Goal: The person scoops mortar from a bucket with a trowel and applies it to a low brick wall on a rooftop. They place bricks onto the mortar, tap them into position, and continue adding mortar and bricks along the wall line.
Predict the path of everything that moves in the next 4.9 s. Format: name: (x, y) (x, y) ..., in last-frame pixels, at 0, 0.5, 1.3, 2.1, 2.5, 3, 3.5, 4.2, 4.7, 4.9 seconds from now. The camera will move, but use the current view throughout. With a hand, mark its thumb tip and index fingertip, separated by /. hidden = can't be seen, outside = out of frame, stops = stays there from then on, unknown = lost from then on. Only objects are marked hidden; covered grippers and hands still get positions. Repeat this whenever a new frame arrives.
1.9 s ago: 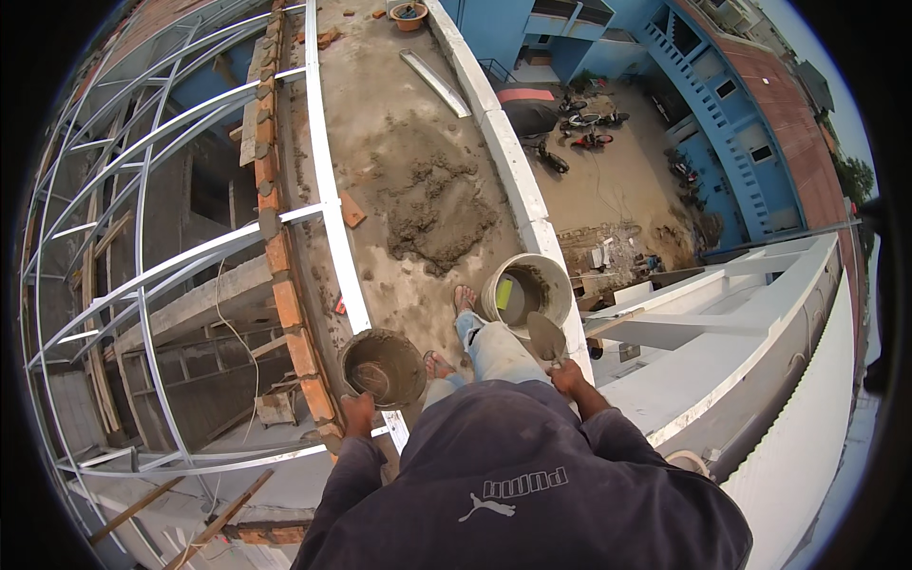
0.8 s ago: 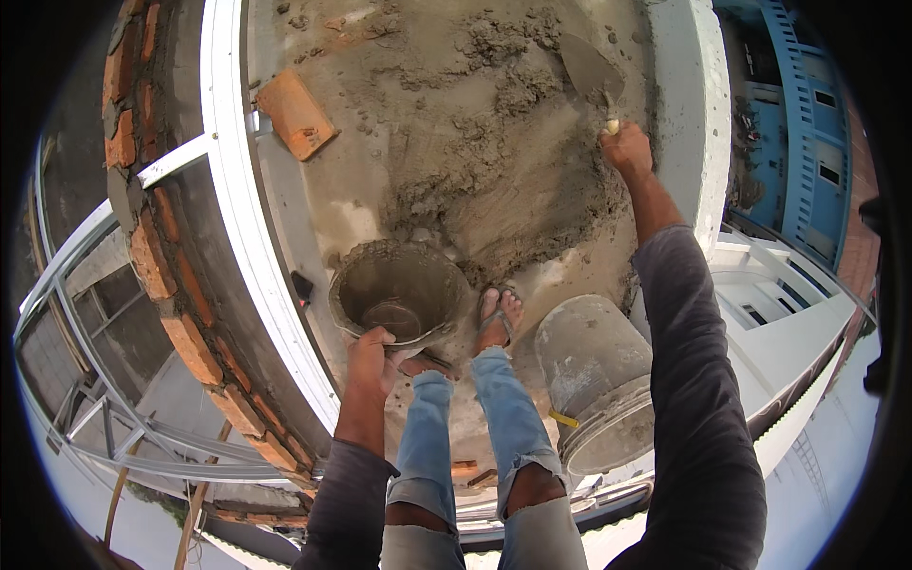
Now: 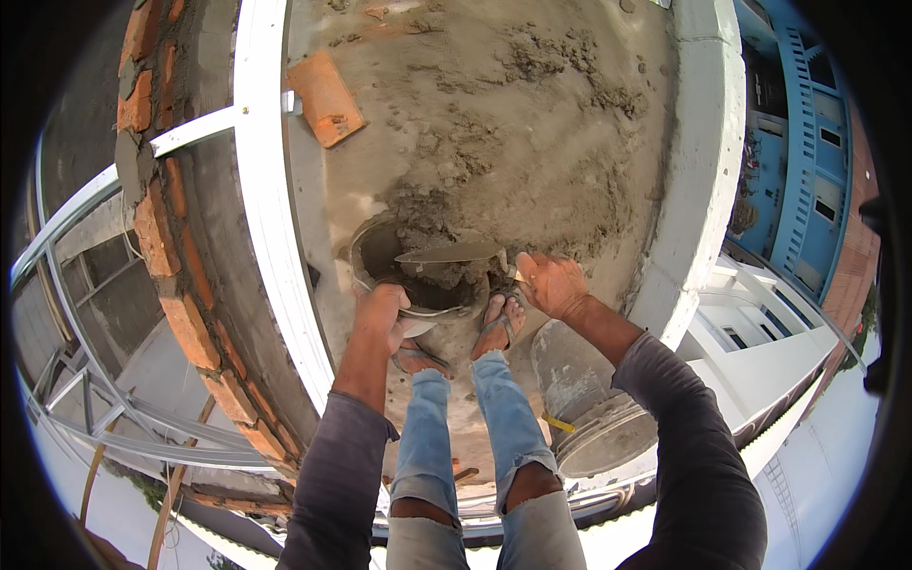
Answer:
dark mortar bucket: (418, 266) (412, 269) (423, 272) (411, 324) (421, 391) outside outside (493, 567) outside outside
wooden-handled trowel: (459, 255) (474, 188) (503, 231) (486, 361) (593, 416) (589, 390) (391, 498) (381, 552) outside outside
left hand: (401, 295)/(402, 287) (397, 293)/(394, 282) (416, 298)/(389, 272) (393, 376)/(369, 360) (418, 439)/(383, 420) outside outside outside/(528, 569) outside outside
right hand: (525, 280)/(529, 264) (510, 202)/(501, 188) (538, 249)/(536, 234) (508, 430)/(523, 416) (593, 485)/(617, 460) (634, 433)/(653, 389) (444, 513)/(442, 501) (393, 560)/(387, 551) outside outside

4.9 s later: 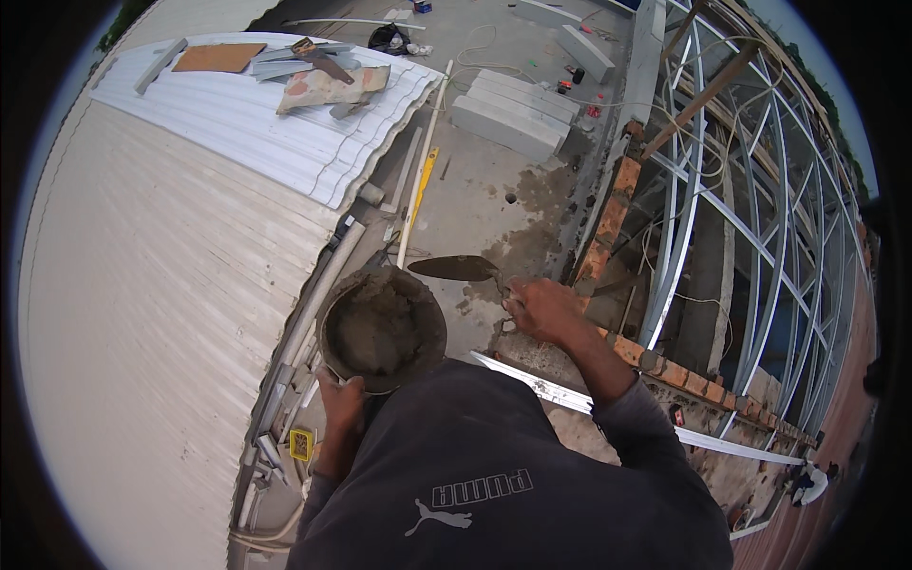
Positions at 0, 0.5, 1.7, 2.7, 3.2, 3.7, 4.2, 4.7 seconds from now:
dark mortar bucket: (382, 329) (430, 216) (525, 138) (584, 131) (566, 97) (558, 91) (583, 112) (586, 121)
wooden-handled trowel: (459, 269) (449, 208) (537, 143) (607, 136) (635, 156) (637, 140) (607, 123) (582, 121)
left hand: (357, 380)/(341, 360) (391, 240)/(386, 224) (494, 127)/(495, 112) (561, 114)/(564, 109) (544, 73)/(548, 72) (539, 64)/(542, 64) (562, 94)/(567, 89) (562, 104)/(567, 98)
right hand: (513, 309)/(519, 297) (486, 241)/(493, 234) (539, 165)/(543, 175) (607, 150)/(602, 163) (627, 164)/(623, 173) (627, 143)/(626, 147) (609, 145)/(613, 152) (582, 136)/(574, 143)

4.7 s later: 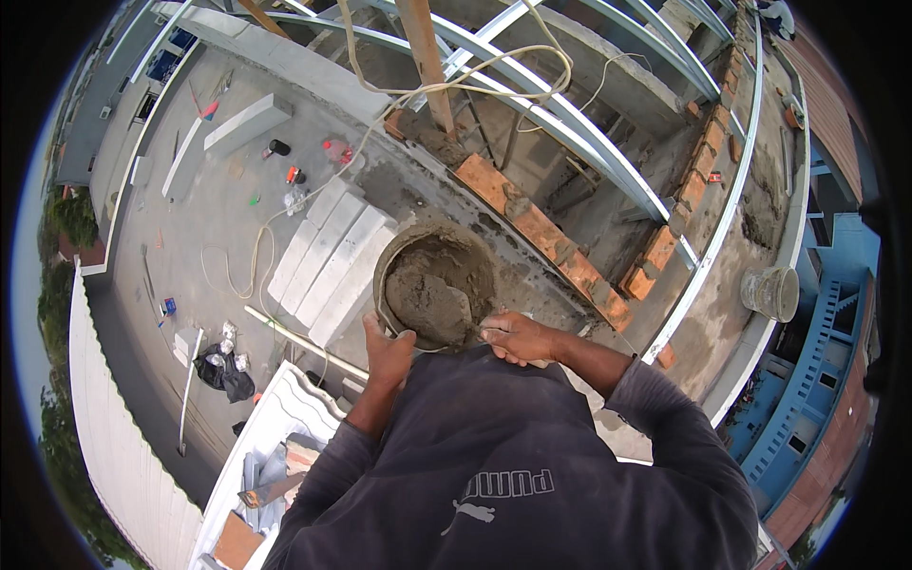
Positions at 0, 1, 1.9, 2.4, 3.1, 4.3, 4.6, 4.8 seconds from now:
dark mortar bucket: (435, 289) (340, 285) (420, 297) (388, 256) (322, 245) stops
wooden-handled trowel: (445, 311) (402, 130) (428, 320) (436, 191) (427, 133) (432, 175) (465, 188) (456, 197)
left hand: (409, 333)/(390, 309) (319, 337)/(311, 324) (392, 330)/(374, 304) (360, 292)/(356, 286) (325, 274)/(319, 272) (414, 334)/(386, 315) stops
right hand: (482, 336)/(487, 346) (411, 144)/(417, 140) (465, 342)/(468, 349) (461, 232)/(460, 245) (427, 152)/(435, 146) (427, 208)/(438, 214) (446, 206)/(450, 213) (440, 218)/(439, 219)

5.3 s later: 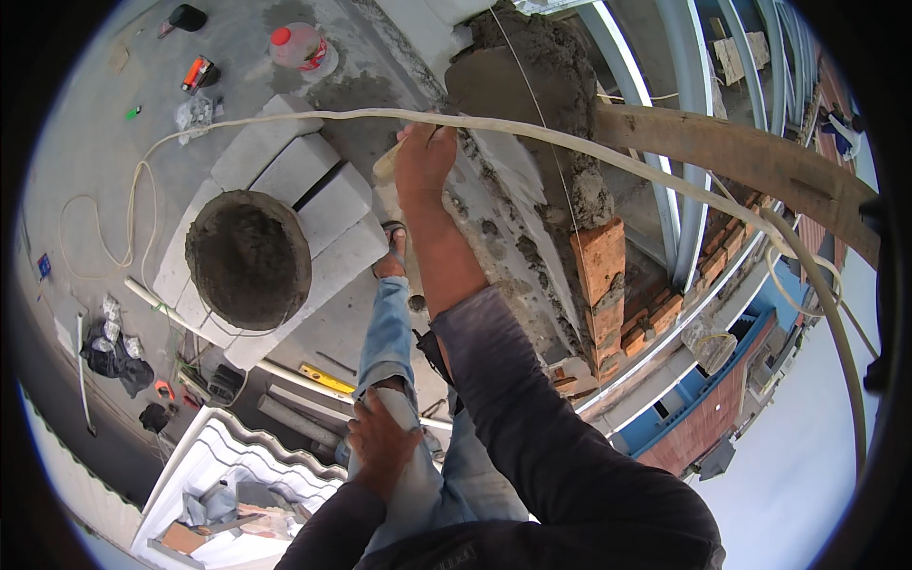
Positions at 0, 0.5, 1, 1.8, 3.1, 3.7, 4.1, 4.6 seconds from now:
wooden-handled trowel: (477, 88) (517, 222) (344, 293) (272, 273) stops
mortar-stained red brick: (563, 388) (563, 388) (563, 388) (563, 388) (569, 404) (570, 434) (519, 489) (533, 497)
orange-red brick: (611, 376) (611, 376) (611, 376) (611, 376) (611, 376) (611, 376) (596, 381) (566, 469)
left hand: (415, 431)/(364, 390) (418, 436)/(368, 395) (452, 471)/(449, 457) (428, 541)/(431, 526) (511, 498)/(501, 490) (573, 428)/(559, 421) (512, 481)/(503, 487) (518, 484)/(511, 488)
right hand: (425, 117)/(419, 123) (476, 243)/(476, 257) (382, 375)/(393, 359) (453, 539)/(451, 531) (558, 405)/(559, 408) (592, 389)/(604, 385) (583, 373)/(595, 363) (558, 464)/(556, 451)

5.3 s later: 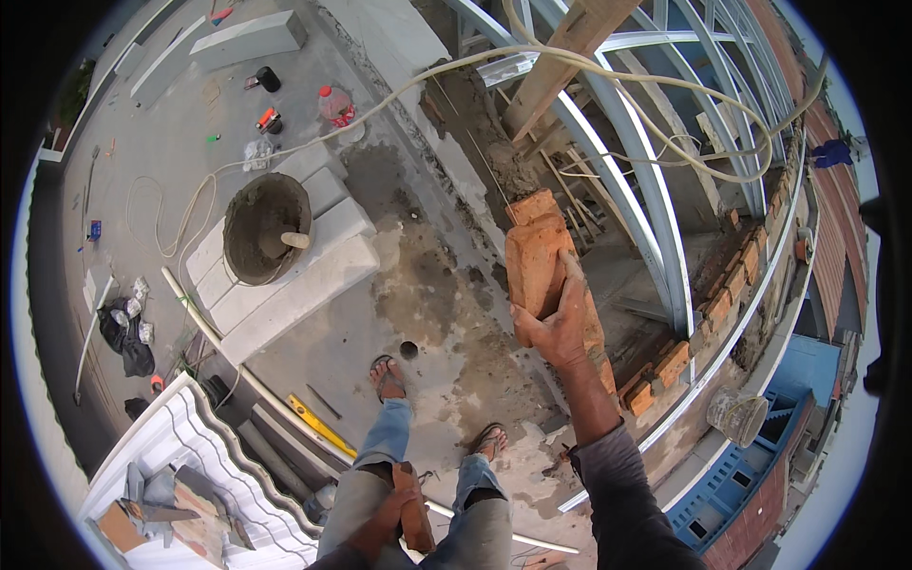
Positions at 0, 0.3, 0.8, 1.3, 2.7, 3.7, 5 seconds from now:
wooden-handled trowel: (282, 238) (282, 238) (282, 238) (282, 238) (539, 162) (529, 140) (539, 140)
mortar-stained red brick: (413, 510) (442, 505) (482, 493) (416, 463) (235, 305) stops
orange-red brick: (539, 266) (507, 114) (504, 138) (505, 139) (498, 145) stops
left hand: (415, 492)/(420, 493) (449, 493)/(452, 492) (482, 482)/(490, 480) (413, 450)/(408, 442) (508, 197)/(485, 206) (516, 177)/(495, 195) (517, 178)/(497, 194)
right hand: (516, 313)/(563, 257) (487, 145)/(524, 87) (498, 180)/(517, 127) (507, 188)/(521, 144) (552, 260)/(564, 250) (536, 227)/(550, 224) (542, 235)/(556, 235)

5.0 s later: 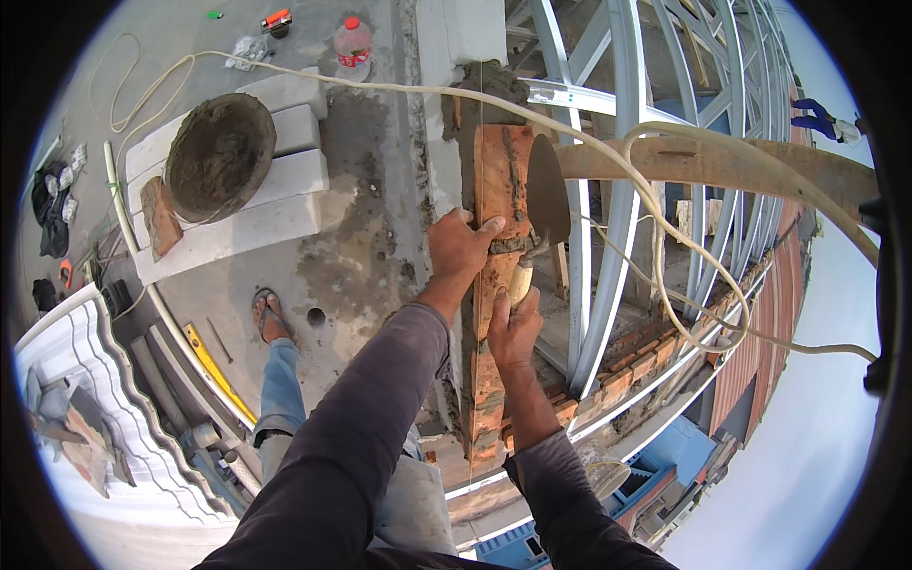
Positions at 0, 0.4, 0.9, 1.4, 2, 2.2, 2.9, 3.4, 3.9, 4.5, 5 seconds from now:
wooden-handled trowel: (544, 199) (552, 252) (427, 179) (464, 280) (567, 83) (546, 34) (538, 278) (508, 201) (492, 219) (547, 332) (508, 298)
left hand: (502, 224)/(473, 226) (456, 275)/(429, 266) (304, 491)/(258, 441) (272, 475)/(237, 419) (293, 469)/(250, 420) (299, 468)/(256, 422) (290, 463)/(250, 409) (297, 468)/(254, 413) (301, 468)/(256, 411) (294, 463)/(244, 408) (323, 336)/(311, 333)
right hand: (498, 292)/(511, 295) (487, 328)/(490, 322) (415, 227)/(427, 223) (443, 318)/(453, 321) (542, 188)/(536, 187) (556, 122)/(541, 130) (522, 324)/(529, 324) (501, 244)/(506, 241) (493, 268)/(494, 259) (531, 391)/(529, 381) (453, 329)/(454, 337)

